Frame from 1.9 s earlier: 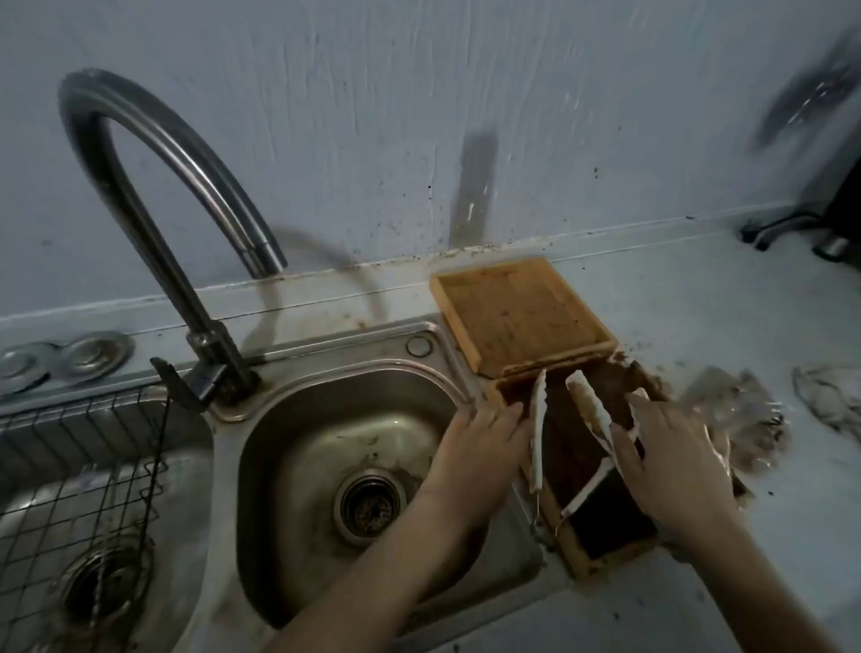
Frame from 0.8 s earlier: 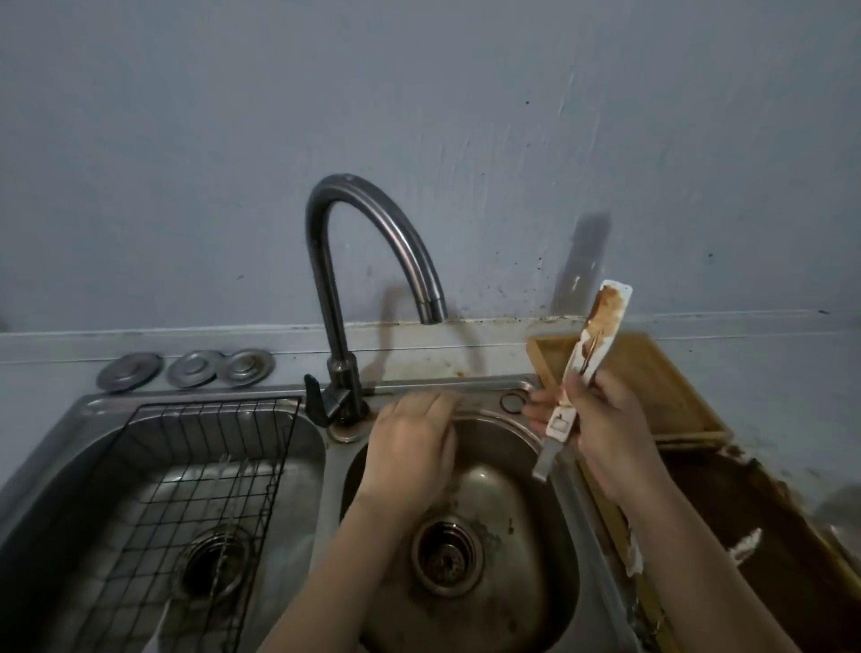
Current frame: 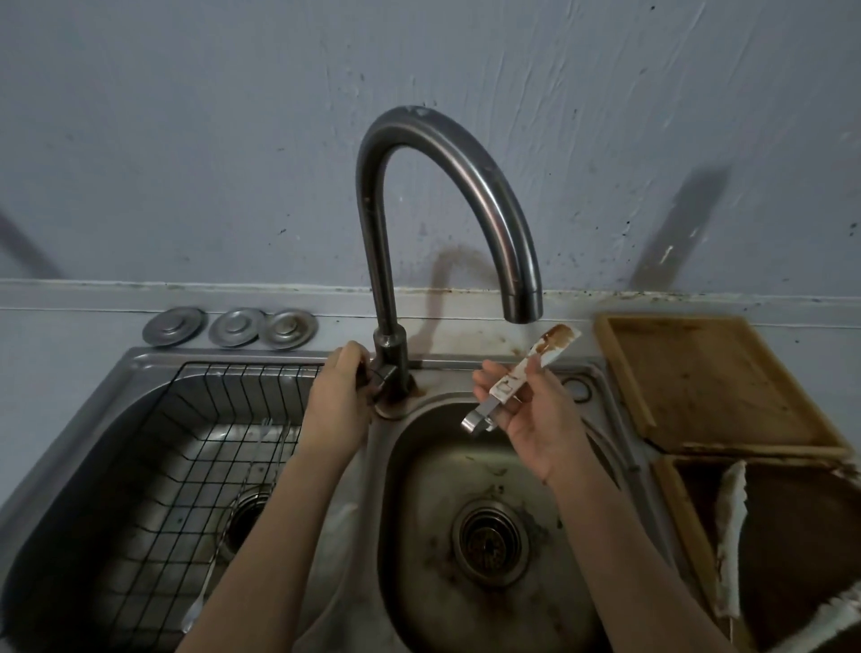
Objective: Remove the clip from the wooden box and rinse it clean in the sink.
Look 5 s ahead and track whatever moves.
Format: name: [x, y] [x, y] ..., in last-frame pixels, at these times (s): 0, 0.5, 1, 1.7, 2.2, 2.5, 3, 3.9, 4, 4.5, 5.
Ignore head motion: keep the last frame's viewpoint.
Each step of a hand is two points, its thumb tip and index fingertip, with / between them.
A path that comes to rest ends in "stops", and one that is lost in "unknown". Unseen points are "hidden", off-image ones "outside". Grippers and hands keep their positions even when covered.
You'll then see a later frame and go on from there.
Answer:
white plastic tongs with metal hinge: [519, 377] [525, 376] [521, 374] [506, 381] [500, 396] [485, 384] [490, 396] [464, 396] [467, 396] [468, 392] [460, 401]
left hand: [360, 391]/[370, 376] [360, 394]/[363, 384] [357, 395]/[360, 388] [398, 400]/[384, 373] [464, 441]/[467, 473] [444, 416]/[446, 454] [477, 439]/[479, 482] [462, 399]/[474, 402] [461, 401]/[474, 402] [468, 402]/[483, 419] [473, 408]/[488, 418]
right hand: [526, 355]/[507, 353] [514, 372]/[505, 352] [515, 369]/[503, 351] [496, 385]/[487, 361] [482, 383]/[471, 390] [470, 386]/[447, 382] [488, 378]/[459, 393] [460, 395]/[444, 410] [456, 406]/[444, 419] [465, 408]/[457, 436] [475, 413]/[481, 443]

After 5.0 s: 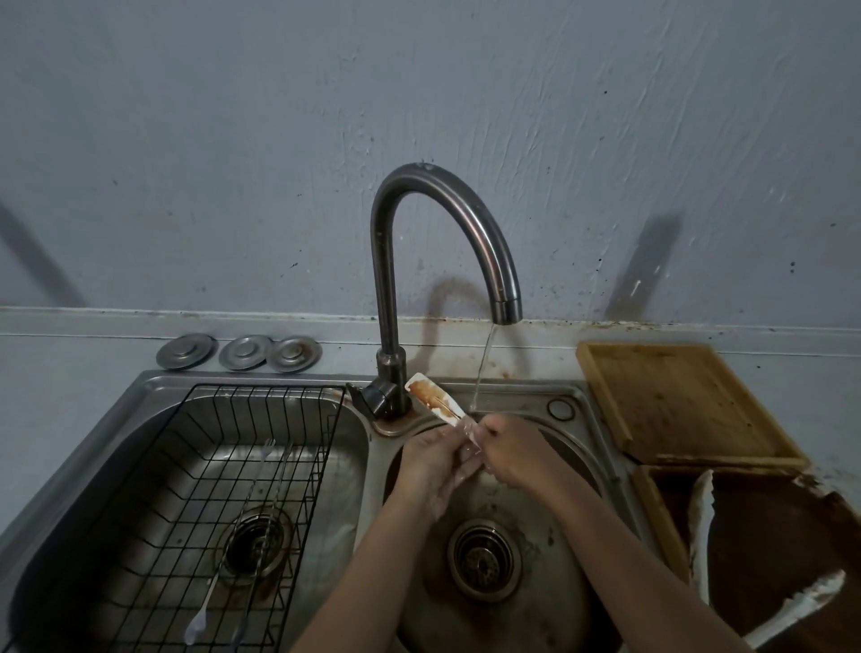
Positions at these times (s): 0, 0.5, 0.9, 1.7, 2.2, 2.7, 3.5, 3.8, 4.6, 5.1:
white plastic tongs with metal hinge: [455, 413] [477, 432] [483, 423] [511, 462] [508, 473] [495, 474] [494, 451] [517, 460] [534, 457] [527, 456]
left hand: [466, 419]/[480, 429] [472, 421]/[499, 442] [498, 427]/[510, 441] [496, 448]/[509, 468] [451, 452]/[477, 455] [456, 434]/[455, 444] [454, 418]/[450, 420] [465, 419]/[463, 422] [466, 414]/[477, 400] [458, 403]/[478, 392]
right hand: [468, 424]/[474, 450] [493, 423]/[505, 454] [505, 423]/[512, 452] [529, 454]/[550, 491] [529, 458]/[551, 496] [514, 459]/[532, 494] [524, 455]/[520, 461] [541, 465]/[545, 501] [536, 484]/[548, 496] [515, 477]/[537, 496]

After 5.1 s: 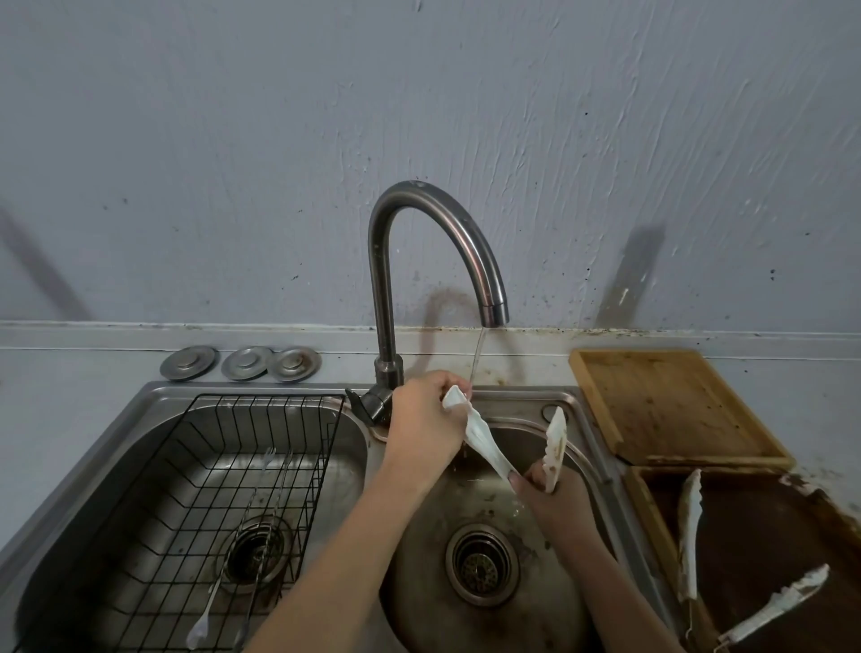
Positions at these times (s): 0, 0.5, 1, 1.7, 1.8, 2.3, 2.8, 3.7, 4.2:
white plastic tongs with metal hinge: [519, 455] [522, 462] [523, 448] [525, 442] [523, 443] [525, 414] [462, 426] [483, 456] [515, 485]
left hand: [452, 405]/[472, 394] [438, 423]/[455, 413] [440, 385]/[453, 417] [446, 413]/[451, 404] [445, 430]/[450, 419] [438, 416]/[436, 430] [469, 449]/[479, 434] [507, 464]/[510, 457] [451, 450]/[468, 470]
right hand: [509, 477]/[530, 495] [526, 477]/[537, 496] [515, 480]/[546, 495] [526, 478]/[552, 481] [527, 483]/[553, 481] [557, 427]/[535, 450] [469, 442]/[462, 462] [506, 464]/[516, 505] [537, 476]/[577, 520]

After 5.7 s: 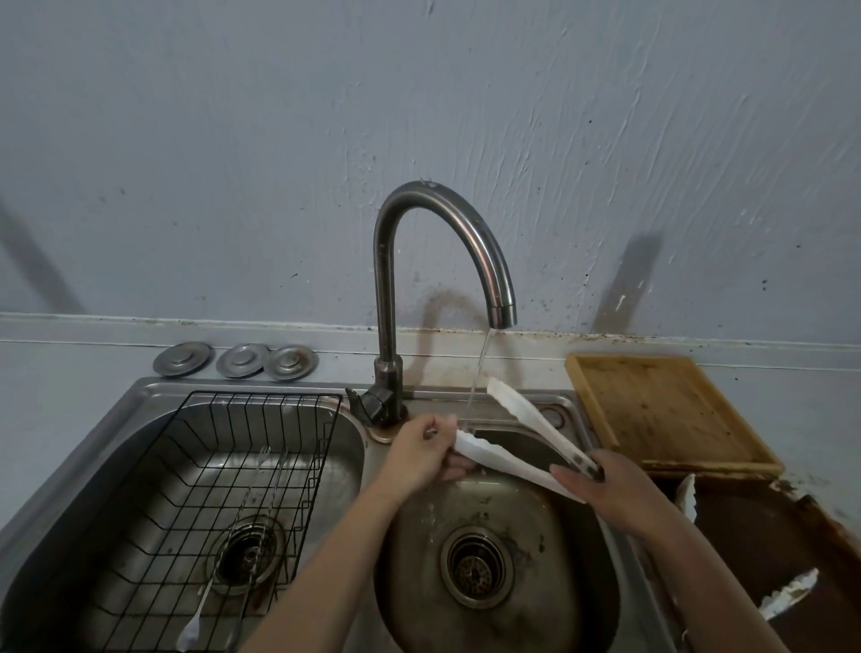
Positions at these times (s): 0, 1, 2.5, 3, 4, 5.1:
white plastic tongs with metal hinge: [535, 447] [507, 454] [483, 452] [488, 421] [460, 453] [444, 471]
left hand: [454, 419]/[457, 433] [451, 383]/[462, 374] [426, 380]/[445, 390] [439, 427]/[448, 398] [456, 488]/[456, 465] [441, 478]/[443, 472]
right hand: [547, 465]/[568, 483] [487, 478]/[487, 484] [507, 439]/[508, 487] [504, 417]/[522, 414] [486, 402]/[484, 384] [432, 476]/[464, 455]

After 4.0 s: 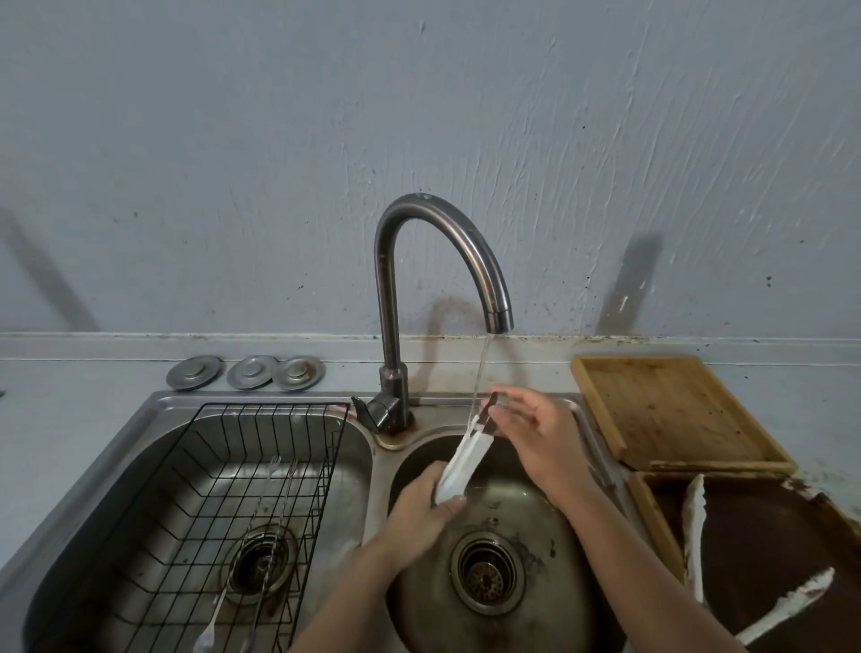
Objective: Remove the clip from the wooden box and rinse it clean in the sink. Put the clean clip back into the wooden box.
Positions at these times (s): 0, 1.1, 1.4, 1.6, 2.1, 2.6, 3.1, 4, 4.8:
white plastic tongs with metal hinge: [465, 458] [450, 475] [465, 451] [469, 430] [479, 417] [500, 488] [485, 484] [668, 426] [650, 410]
white plastic tongs with metal hinge: [733, 584] [733, 584] [733, 584] [733, 584] [733, 584] [733, 584] [733, 584] [733, 584] [720, 566]
metal faucet lever handle: [367, 413] [367, 413] [375, 410] [371, 407] [374, 400] [378, 395] [378, 398] [365, 407] [365, 407]
left hand: [463, 493]/[463, 470] [447, 483]/[448, 477] [397, 402]/[387, 366] [387, 406]/[361, 382] [371, 414]/[367, 400] [385, 420]/[371, 392] [386, 422]/[372, 393] [597, 449]/[622, 428] [638, 485]/[632, 436]
right hand: [489, 406]/[486, 389] [438, 482]/[470, 460] [469, 422]/[457, 480] [473, 400]/[454, 447] [485, 389]/[461, 434] [511, 489]/[521, 499] [494, 485]/[513, 495] [662, 434]/[686, 409] [679, 495]/[701, 495]

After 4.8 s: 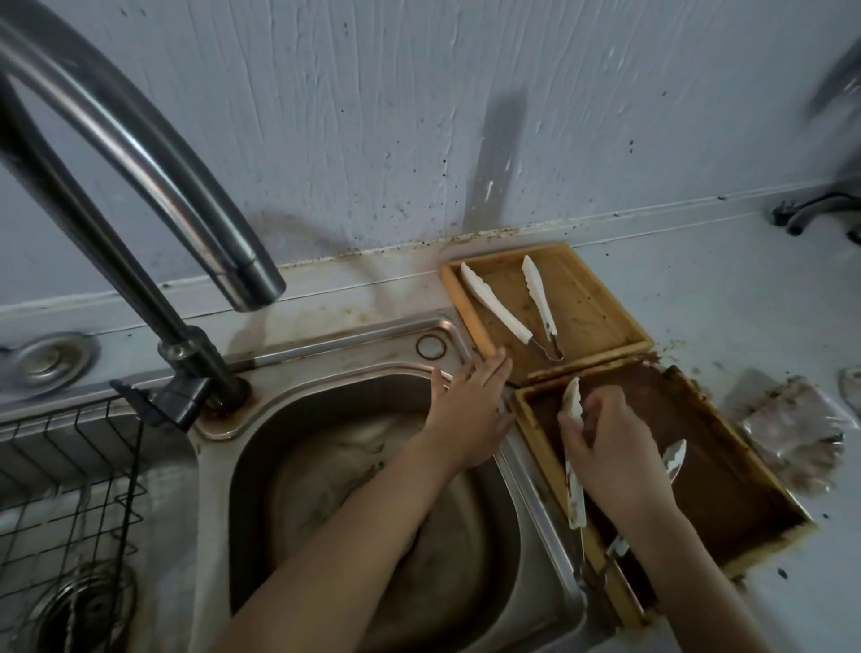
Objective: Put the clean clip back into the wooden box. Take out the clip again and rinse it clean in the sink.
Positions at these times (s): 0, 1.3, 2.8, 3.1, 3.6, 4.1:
white plastic tongs with metal hinge: [603, 501] [380, 417] [390, 393] [387, 397] [388, 398] [327, 399]
metal faucet lever handle: [152, 405] [146, 400] [153, 411] [151, 414] [141, 424] [141, 424]
left hand: [517, 406]/[508, 352] [153, 399]/[80, 366] [151, 409]/[143, 417] [151, 410]/[142, 415] [177, 435]/[107, 421] [299, 464]/[315, 463]
right hand: [558, 412]/[578, 408] [400, 368]/[406, 343] [400, 360]/[410, 331] [400, 360]/[408, 330] [402, 356]/[408, 329] [337, 377]/[345, 361]

